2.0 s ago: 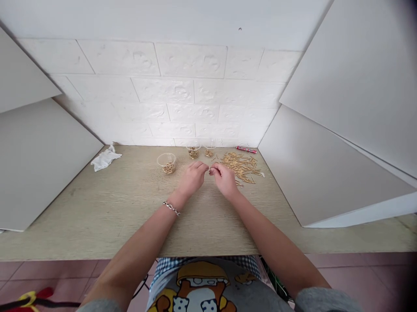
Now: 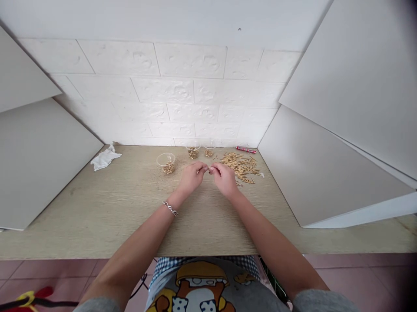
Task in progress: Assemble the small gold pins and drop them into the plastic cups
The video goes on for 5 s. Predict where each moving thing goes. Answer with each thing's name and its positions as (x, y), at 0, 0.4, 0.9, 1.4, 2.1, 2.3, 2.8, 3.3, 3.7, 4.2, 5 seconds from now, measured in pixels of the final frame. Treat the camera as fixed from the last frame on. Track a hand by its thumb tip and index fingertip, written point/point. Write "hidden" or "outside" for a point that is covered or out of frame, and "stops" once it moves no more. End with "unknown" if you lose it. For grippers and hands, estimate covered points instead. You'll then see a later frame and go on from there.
right hand: (212, 168)/(209, 170) (212, 169)/(208, 171) (213, 168)/(210, 168) (213, 169)/(209, 171) (212, 167)/(210, 168) (213, 166)/(210, 167) (216, 162)/(217, 174) (213, 163)/(216, 175) (212, 165)/(216, 175) (212, 165)/(214, 176) (213, 166)/(211, 175)

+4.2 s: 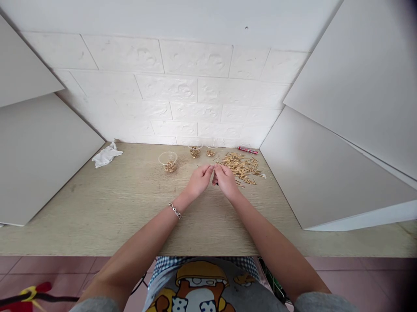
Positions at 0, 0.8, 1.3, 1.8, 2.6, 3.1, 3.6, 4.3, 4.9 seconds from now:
right hand: (215, 165)/(216, 176) (215, 166)/(213, 175) (216, 164)/(215, 175) (216, 163)/(215, 175) (216, 164)/(215, 175) (216, 164)/(214, 175) (216, 165)/(212, 174) (215, 164)/(213, 172) (212, 165)/(210, 169)

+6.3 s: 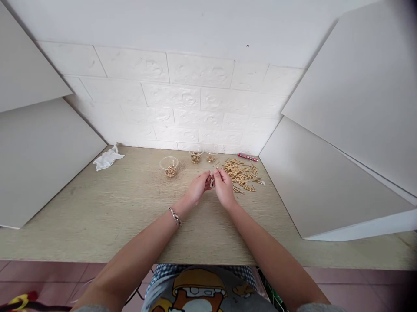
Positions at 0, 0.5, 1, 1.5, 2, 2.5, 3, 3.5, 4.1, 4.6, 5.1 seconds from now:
left hand: (212, 172)/(207, 181) (212, 169)/(208, 183) (213, 170)/(210, 183) (214, 171)/(210, 183) (215, 171)/(212, 182) (215, 172)/(215, 181) (217, 172)/(216, 181) (214, 170)/(213, 183) (209, 170)/(211, 175) (211, 171)/(213, 175) (208, 167)/(217, 180)
right hand: (215, 171)/(213, 178) (216, 169)/(216, 182) (217, 169)/(215, 181) (217, 169)/(214, 181) (216, 171)/(214, 182) (215, 170)/(211, 179) (216, 170)/(213, 181) (218, 169)/(216, 181) (212, 173)/(211, 177) (210, 176)/(206, 172) (212, 173)/(211, 176)

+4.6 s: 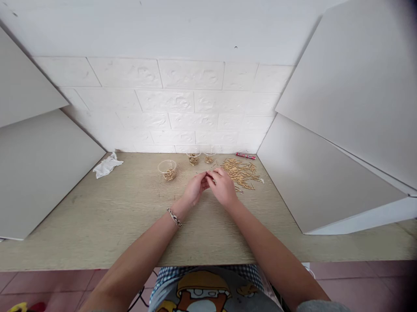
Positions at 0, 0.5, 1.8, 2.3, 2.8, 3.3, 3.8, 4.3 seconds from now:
left hand: (209, 172)/(211, 176) (206, 168)/(215, 181) (201, 172)/(201, 183) (202, 174)/(203, 184) (207, 181)/(209, 183) (207, 181)/(209, 183) (201, 179)/(209, 170) (204, 182)/(212, 171)
right hand: (208, 177)/(204, 173) (210, 174)/(209, 177) (208, 179)/(208, 183) (208, 179)/(207, 183) (210, 175)/(211, 182) (210, 173)/(213, 181) (210, 177)/(210, 180) (210, 177)/(208, 179)

